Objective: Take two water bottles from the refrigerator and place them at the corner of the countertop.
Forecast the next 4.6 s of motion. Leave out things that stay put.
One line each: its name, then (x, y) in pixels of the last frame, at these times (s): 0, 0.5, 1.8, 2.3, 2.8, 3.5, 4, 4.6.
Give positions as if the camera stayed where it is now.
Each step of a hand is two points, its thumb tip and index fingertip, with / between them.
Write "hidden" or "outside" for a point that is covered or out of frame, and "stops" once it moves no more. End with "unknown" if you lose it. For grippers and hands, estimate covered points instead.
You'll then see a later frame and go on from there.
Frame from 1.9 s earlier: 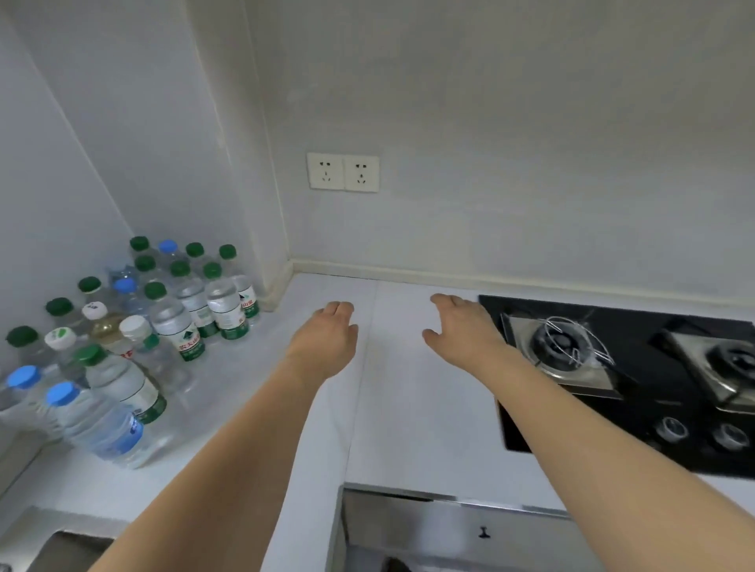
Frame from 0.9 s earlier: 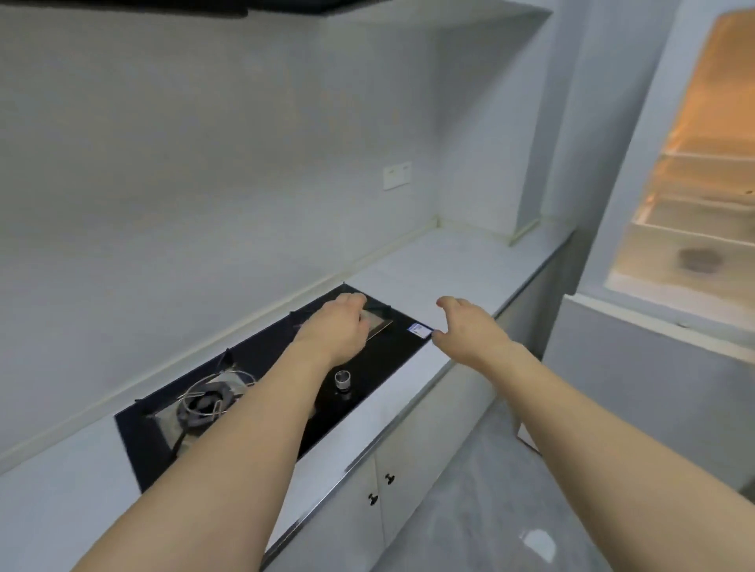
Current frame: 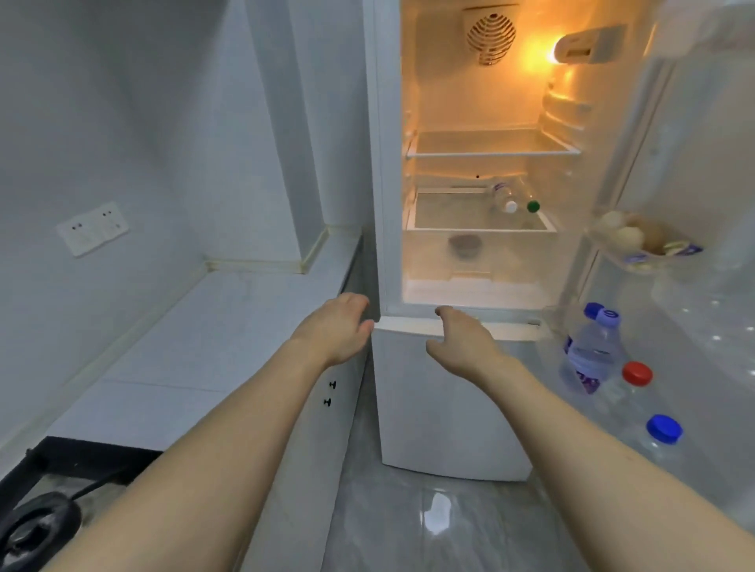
white-capped water bottle with blue label: (504, 197) (504, 197) (504, 197) (498, 193) (496, 191) (494, 191) (483, 194) (444, 197)
green-capped clear bottle without label: (526, 196) (526, 196) (526, 196) (526, 191) (526, 190) (527, 189) (524, 193) (487, 194)
left hand: (369, 318)/(365, 299) (409, 206)/(411, 211) (516, 195)/(505, 208) (504, 199)/(496, 214) (501, 195)/(493, 213) (496, 196)/(490, 215) (479, 194)/(479, 206) (433, 186)/(433, 200)
right hand: (435, 340)/(441, 311) (461, 243)/(475, 225) (528, 210)/(535, 205) (526, 203)/(540, 194) (522, 201)/(538, 193) (526, 197)/(542, 192) (527, 195)/(536, 197) (498, 197)/(502, 201)

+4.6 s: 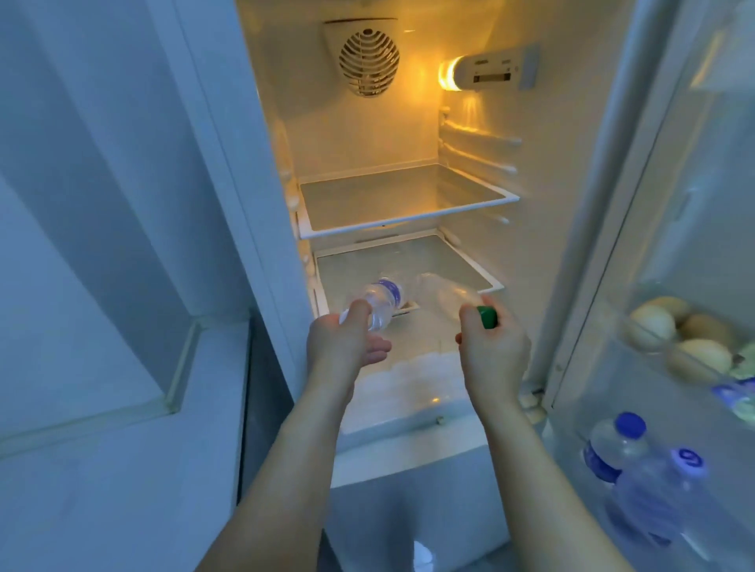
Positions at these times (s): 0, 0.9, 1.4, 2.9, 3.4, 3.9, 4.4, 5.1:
white-capped water bottle with blue label: (377, 303) outside outside hidden hidden hidden hidden hidden
green-capped clear bottle without label: (449, 298) outside outside hidden hidden hidden hidden hidden
left hand: (363, 302)/(366, 320) outside outside unknown
right hand: (470, 305)/(468, 301) (381, 544)/(393, 536) outside unknown

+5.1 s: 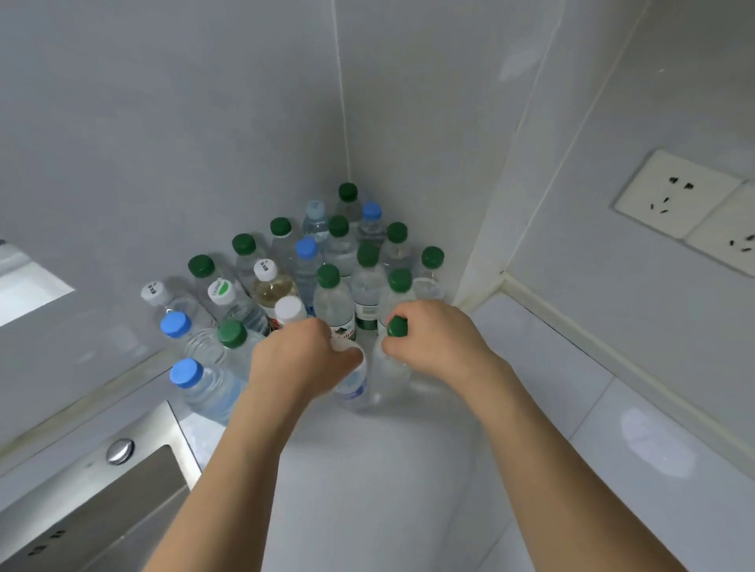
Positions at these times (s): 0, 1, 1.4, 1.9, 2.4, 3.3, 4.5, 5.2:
white-capped water bottle with blue label: (349, 375) (327, 377) stops
green-capped clear bottle without label: (389, 367) (354, 329) stops
left hand: (349, 345)/(323, 355) (340, 314)/(302, 308) (543, 403)/(511, 361) outside outside unknown
right hand: (391, 338)/(396, 336) (403, 339)/(410, 311) (610, 447)/(630, 383) outside unknown

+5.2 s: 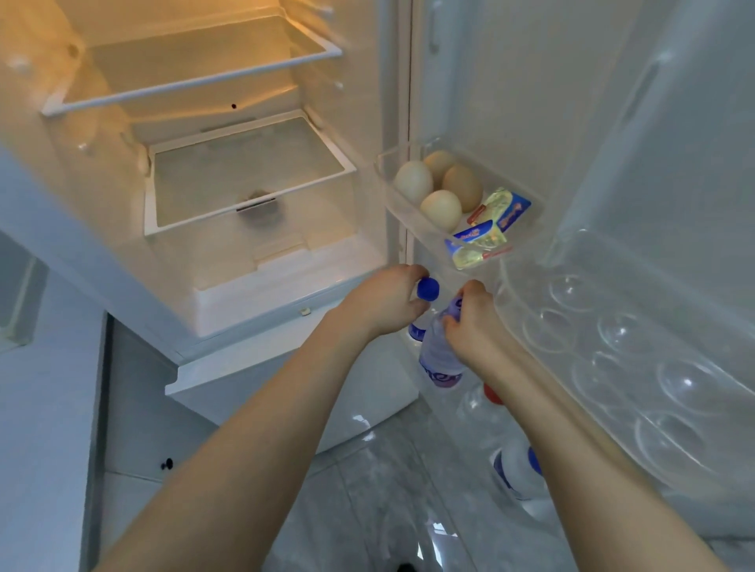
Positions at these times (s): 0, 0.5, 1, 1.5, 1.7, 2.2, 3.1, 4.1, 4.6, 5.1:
small blue-capped water bottle: (421, 316) (423, 317) (371, 265) (234, 378) (160, 534) hidden hidden hidden hidden hidden
purple-tinted water bottle: (442, 347) (447, 345) (437, 302) (340, 337) (275, 423) outside hidden hidden hidden hidden
left hand: (422, 300)/(420, 282) (427, 297)/(422, 288) (351, 263)/(341, 241) (209, 368)/(192, 349) (130, 515)/(118, 506) unknown
right hand: (452, 307)/(461, 284) (453, 313)/(464, 291) (442, 295)/(452, 273) (350, 348)/(351, 305) (287, 431)/(280, 384) outside unknown

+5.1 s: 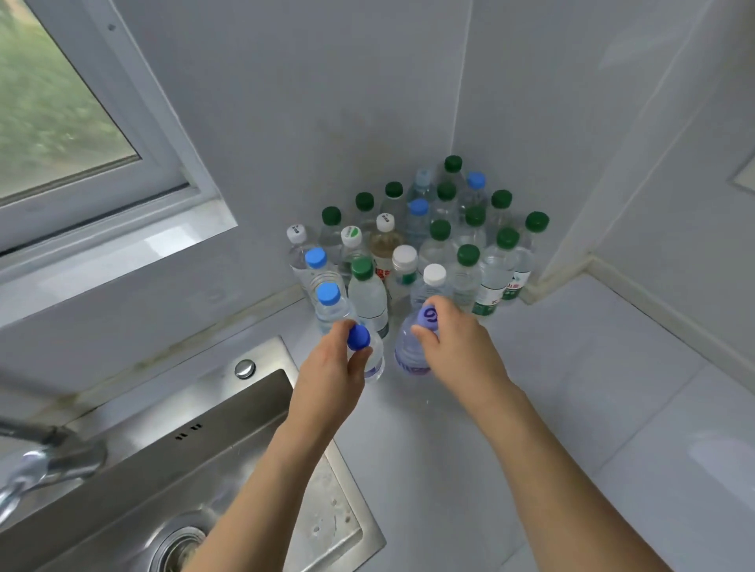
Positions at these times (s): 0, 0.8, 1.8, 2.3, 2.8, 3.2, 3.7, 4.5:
purple-tinted water bottle: (415, 340) (394, 338) (391, 316) stops
left hand: (366, 343)/(358, 327) (368, 347)/(361, 330) (450, 406)/(446, 361) outside/(712, 560) unknown
right hand: (417, 322)/(427, 313) (384, 313)/(391, 301) (526, 429)/(562, 375) outside unknown

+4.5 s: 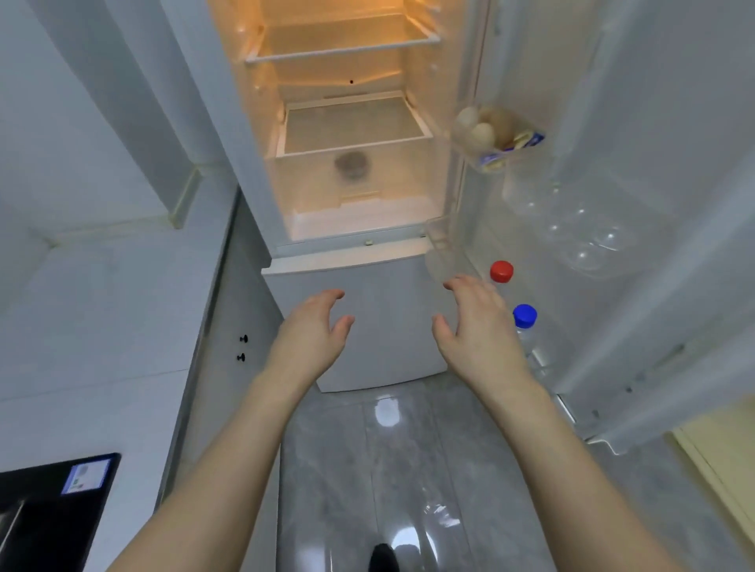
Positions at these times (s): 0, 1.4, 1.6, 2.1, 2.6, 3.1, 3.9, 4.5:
red-capped clear bottle: (499, 284) (474, 259) (434, 245) (309, 395) outside outside hidden hidden
blue-capped water bottle with blue label: (525, 334) (530, 292) (493, 277) (365, 356) (205, 532) outside hidden hidden
left hand: (348, 313)/(339, 288) (476, 248)/(467, 236) (432, 236)/(423, 222) (303, 376)/(287, 368) outside outside unknown
right hand: (443, 318)/(450, 287) (538, 292)/(547, 289) (502, 279)/(512, 254) (370, 358)/(368, 320) (203, 550)/(189, 501) outside unknown

